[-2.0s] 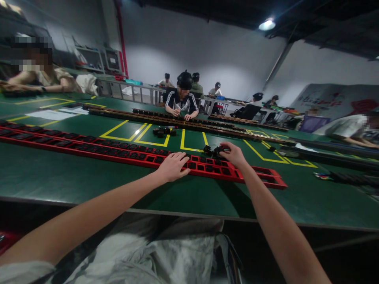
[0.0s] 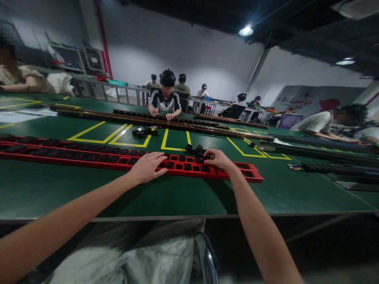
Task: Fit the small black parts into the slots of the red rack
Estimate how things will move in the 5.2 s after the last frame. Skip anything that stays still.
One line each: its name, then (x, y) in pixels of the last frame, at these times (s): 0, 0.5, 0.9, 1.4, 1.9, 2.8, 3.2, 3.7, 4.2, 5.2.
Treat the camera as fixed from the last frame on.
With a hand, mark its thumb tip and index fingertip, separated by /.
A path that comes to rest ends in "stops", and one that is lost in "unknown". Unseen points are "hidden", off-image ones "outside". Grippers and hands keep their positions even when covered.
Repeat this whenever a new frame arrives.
right hand: (205, 162)/(204, 158) (204, 162)/(203, 158) (204, 162)/(204, 158) (204, 162)/(203, 158) (205, 157)/(204, 157) (212, 152)/(210, 153) (210, 154)/(207, 153) (207, 155)/(204, 155) (208, 154)/(206, 156) (210, 158)/(207, 154)

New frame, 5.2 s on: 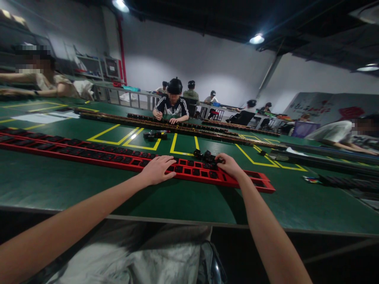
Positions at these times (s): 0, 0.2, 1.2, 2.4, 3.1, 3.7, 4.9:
right hand: (219, 164)/(215, 161) (217, 164)/(217, 161) (216, 160)/(219, 162) (221, 167)/(218, 167) (221, 167)/(220, 169) (222, 166)/(222, 169) (213, 156)/(215, 164)

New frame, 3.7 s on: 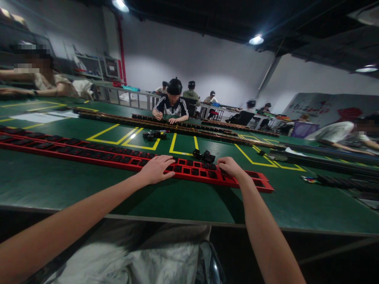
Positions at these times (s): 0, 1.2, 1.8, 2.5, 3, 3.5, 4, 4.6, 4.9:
small black plastic part: hidden (215, 166) hidden hidden hidden (204, 173) stops
right hand: (221, 166)/(220, 169) (212, 156)/(214, 164) (195, 161)/(199, 168) (195, 164)/(198, 168) (194, 166)/(198, 169) (216, 157)/(213, 158) (212, 158)/(209, 156) stops

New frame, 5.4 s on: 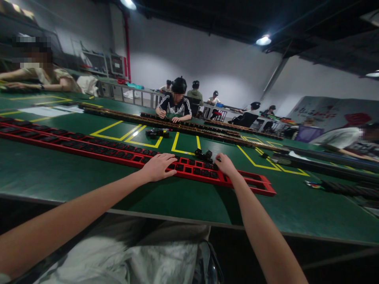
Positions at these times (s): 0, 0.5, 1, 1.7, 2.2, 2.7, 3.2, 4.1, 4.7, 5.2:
small black plastic part: (218, 159) (218, 159) (217, 161) (216, 161) (216, 160) (217, 160) (217, 163) (219, 155) (208, 158) (201, 162)
left hand: (177, 171)/(178, 160) (177, 171)/(177, 160) (176, 171)/(177, 160) (177, 171)/(178, 161) (177, 171)/(178, 160) (176, 171)/(177, 160) (174, 173)/(186, 170) (176, 173)/(185, 165) (175, 172)/(182, 163) (176, 172)/(182, 163)
right hand: (216, 161)/(215, 158) (219, 159)/(215, 157) (216, 161)/(217, 161) (215, 161)/(216, 161) (215, 161)/(216, 161) (215, 161)/(215, 160) (221, 160)/(215, 159) (218, 157)/(218, 151) (207, 160)/(206, 157) (203, 165)/(200, 161)

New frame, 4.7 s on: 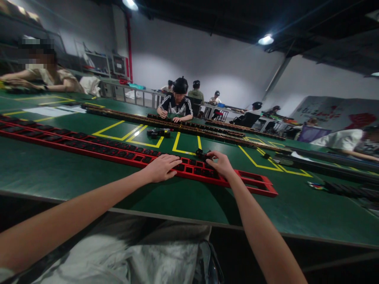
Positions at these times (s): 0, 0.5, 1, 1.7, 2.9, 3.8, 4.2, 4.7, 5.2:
small black plastic part: (209, 158) (202, 162) stops
small black plastic part: hidden hidden hidden (213, 160) (216, 159) (218, 156) stops
right hand: (207, 161)/(207, 157) (203, 165)/(201, 161) (203, 164)/(200, 162) (214, 159)/(211, 160) (213, 160)/(213, 159) (219, 159)/(214, 155) (216, 158)/(218, 154) (217, 157)/(220, 154) (213, 156)/(220, 158)

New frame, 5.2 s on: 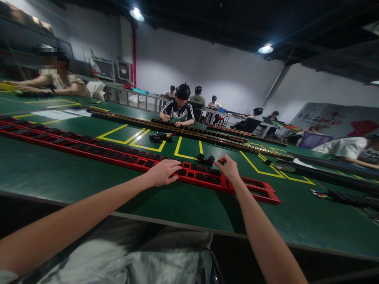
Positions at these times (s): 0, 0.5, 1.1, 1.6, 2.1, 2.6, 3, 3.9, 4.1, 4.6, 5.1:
small black plastic part: (221, 162) (218, 162) (210, 162) (194, 170) (193, 172) stops
right hand: (214, 161)/(221, 163) (214, 163)/(217, 162) (206, 164)/(209, 162) (194, 172)/(195, 168) (192, 175)/(193, 171) (191, 176)/(192, 172) (190, 176)/(193, 173) (190, 175)/(190, 176) (190, 175)/(190, 177) (191, 175)/(190, 176) (201, 165)/(199, 167)

